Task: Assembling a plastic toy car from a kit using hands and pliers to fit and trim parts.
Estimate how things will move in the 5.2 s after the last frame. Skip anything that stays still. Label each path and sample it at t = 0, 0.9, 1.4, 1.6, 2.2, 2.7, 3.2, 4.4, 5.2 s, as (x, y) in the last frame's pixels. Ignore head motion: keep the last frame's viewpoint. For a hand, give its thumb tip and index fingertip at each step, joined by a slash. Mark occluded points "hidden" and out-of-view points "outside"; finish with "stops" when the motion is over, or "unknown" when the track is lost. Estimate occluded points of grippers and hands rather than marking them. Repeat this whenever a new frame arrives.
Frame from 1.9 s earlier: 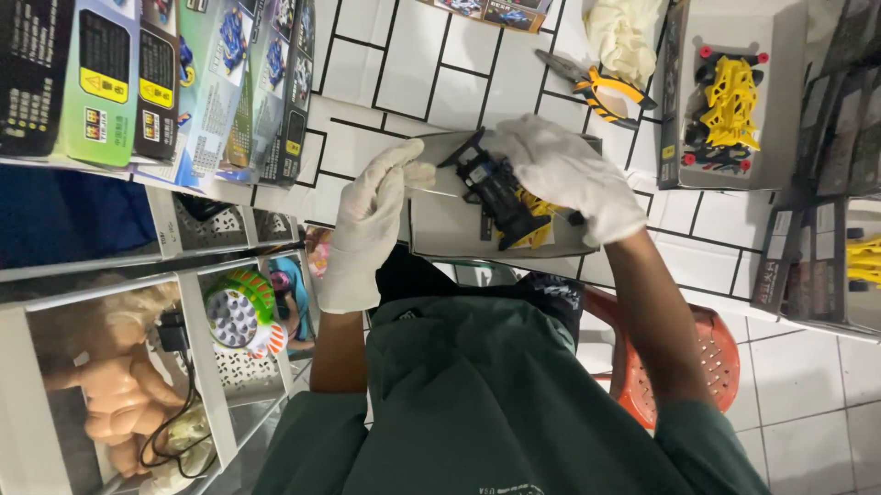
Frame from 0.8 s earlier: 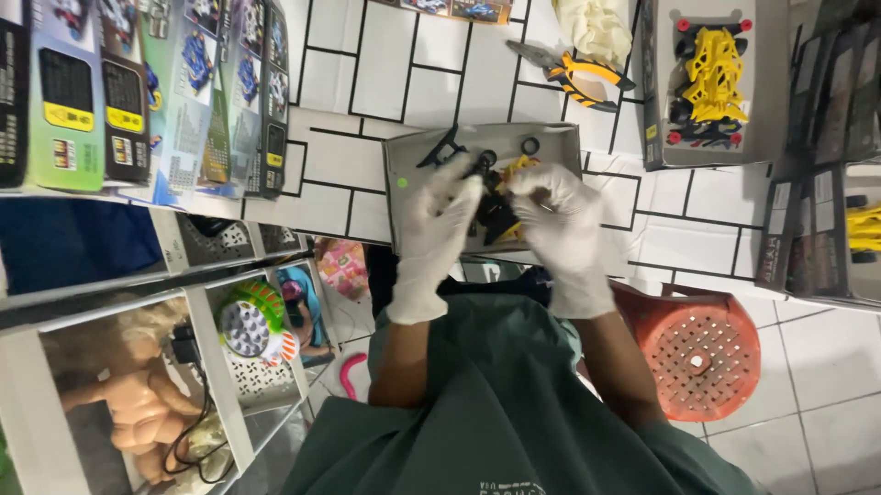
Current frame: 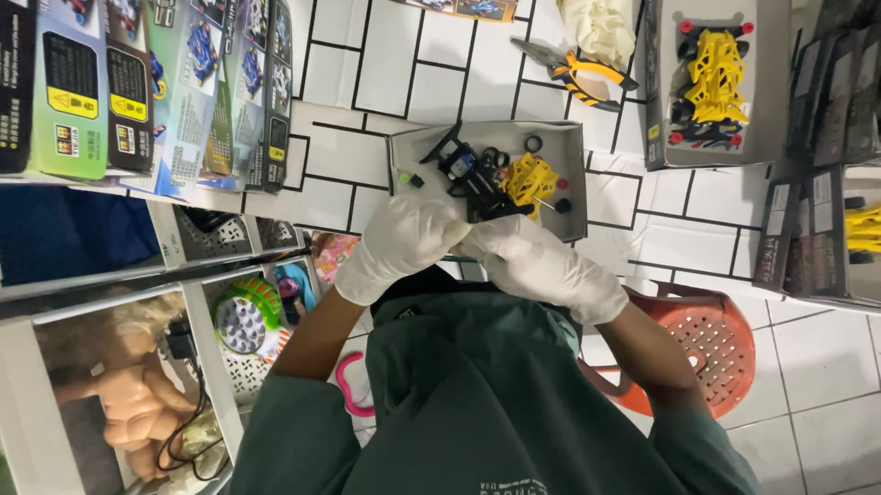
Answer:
left hand: (449, 215)/(462, 202) (475, 176)/(486, 186) (502, 190)/(492, 175) (502, 189)/(495, 170) (504, 198)/(507, 183) (512, 191)/(508, 171) (506, 202)/(512, 191) (474, 199)/(449, 205) (463, 180)/(458, 186)
right hand: (476, 258)/(467, 261) (472, 199)/(468, 186) (504, 192)/(507, 194) (503, 189)/(507, 191) (504, 196)/(505, 194) (515, 192)/(515, 187) (512, 209)/(511, 206) (550, 185)/(538, 196) (492, 183)/(499, 171)

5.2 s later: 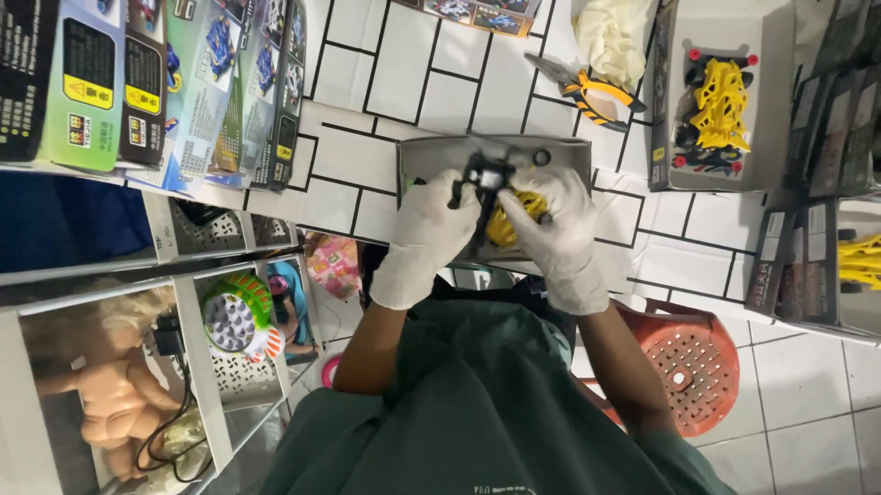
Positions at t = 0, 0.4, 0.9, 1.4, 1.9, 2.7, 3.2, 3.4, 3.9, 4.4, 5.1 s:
black toy car chassis: (483, 197) (475, 193) (451, 185) (460, 198) (457, 203) (454, 200) (462, 208) (460, 208) (440, 186) (454, 196) (471, 208)
yellow toy car body shell: (516, 217) (516, 217) (516, 217) (516, 217) (516, 217) (516, 217) (516, 217) (516, 217) (516, 217) (522, 208) (528, 196)
small silver motor with white end: (489, 179) (474, 171) (455, 161) (473, 157) (471, 157) hidden hidden hidden (474, 153) hidden hidden
left hand: (472, 189)/(465, 194) (460, 221)/(454, 204) (440, 183)/(436, 181) (456, 199)/(444, 189) (444, 184)/(443, 176) (442, 187)/(437, 177) (459, 199)/(452, 184) (456, 196)/(450, 183) (434, 182)/(427, 185) (450, 115)/(465, 123) (484, 159)/(464, 169)
right hand: (500, 194)/(509, 182) (491, 206)/(471, 181) (502, 191)/(512, 167) (486, 180)/(479, 173) (462, 195)/(463, 183) (461, 203)/(457, 189) (471, 206)/(472, 205) (471, 210)/(475, 209) (484, 217)/(486, 219) (560, 179)/(539, 182) (583, 113)/(607, 81)

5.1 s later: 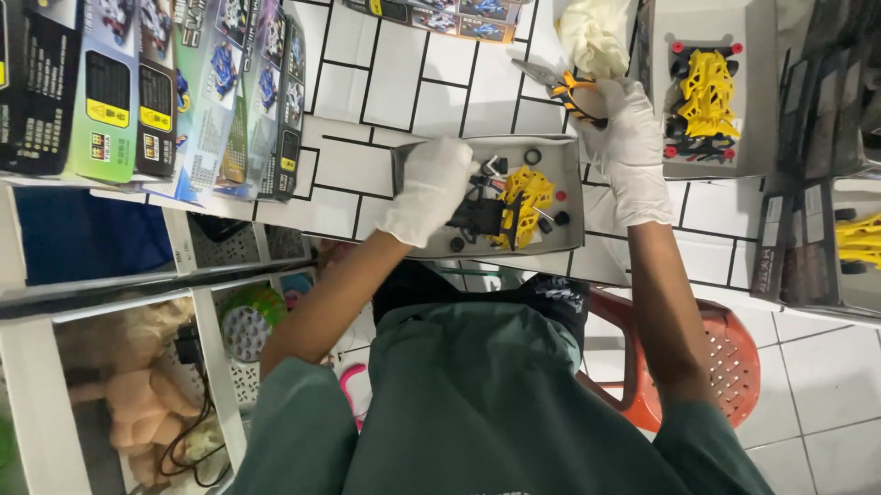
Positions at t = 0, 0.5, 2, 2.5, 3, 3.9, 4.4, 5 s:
black toy car chassis: (471, 214) (469, 187) stops
orange and black pliers: (567, 91) (574, 98) (514, 229) (508, 253) (508, 258) (513, 266) stops
small silver motor with white end: hidden hidden (466, 197) (449, 216) (448, 231) (460, 243) stops
left hand: (480, 166)/(461, 177) (478, 166)/(489, 134) (451, 192)/(467, 195) (460, 223)/(453, 208) (462, 243)/(454, 214) (472, 254)/(469, 231) (484, 246)/(487, 229) (475, 245)/(475, 239)
right hand: (574, 118)/(595, 85) (585, 120)/(607, 124) (541, 269)/(525, 231) (533, 277)/(528, 272) (526, 277)/(517, 265) (532, 277)/(520, 269) (557, 288)/(534, 276) (553, 288)/(532, 277)

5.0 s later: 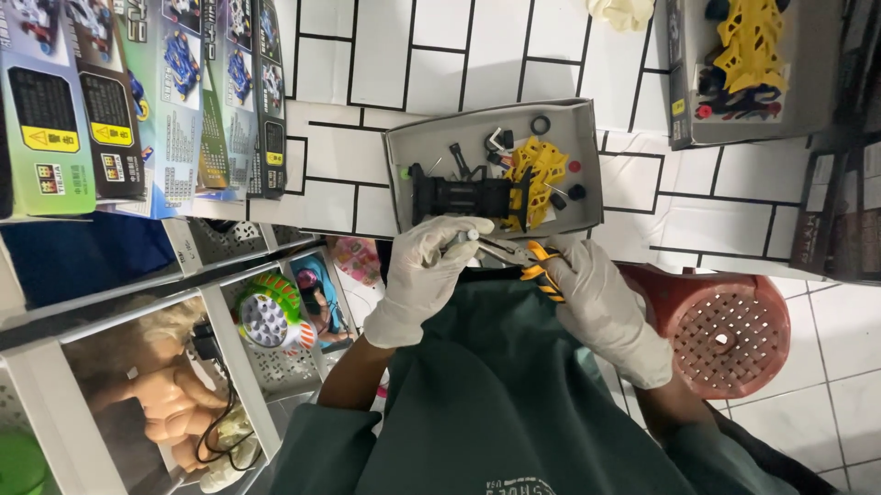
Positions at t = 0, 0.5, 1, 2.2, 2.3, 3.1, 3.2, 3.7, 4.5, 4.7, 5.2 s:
orange and black pliers: (529, 260) (517, 259) (520, 255) (527, 254) (523, 257) (549, 216) (552, 214) (636, 157) (592, 110) stops
grey cardboard parts tray: (493, 169) (493, 169) (493, 169) (493, 169) (493, 169) (493, 169) (493, 169) (492, 183) (477, 175) (474, 175) (471, 172)
small silver motor with white end: (463, 238) (461, 224) (470, 215) (487, 205) (488, 203) (470, 179) (468, 176) (459, 163) stops
left hand: (479, 242)/(479, 235) (481, 220)/(480, 217) (490, 210)/(487, 203) (503, 207)/(492, 188) (501, 207)/(490, 190) (494, 180)/(488, 155) (504, 179)/(490, 141) (449, 209)/(428, 181) (416, 200)/(387, 159) (408, 197)/(381, 162) (407, 204)/(365, 164)
right hand: (568, 278)/(544, 268) (550, 288)/(525, 272) (540, 292)/(521, 271) (538, 295)/(518, 267) (531, 299)/(516, 271) (549, 257)/(543, 246) (549, 258)/(543, 248) (616, 186)/(624, 183) (572, 171)/(582, 141) (564, 178)/(574, 145) (588, 147)/(591, 147)

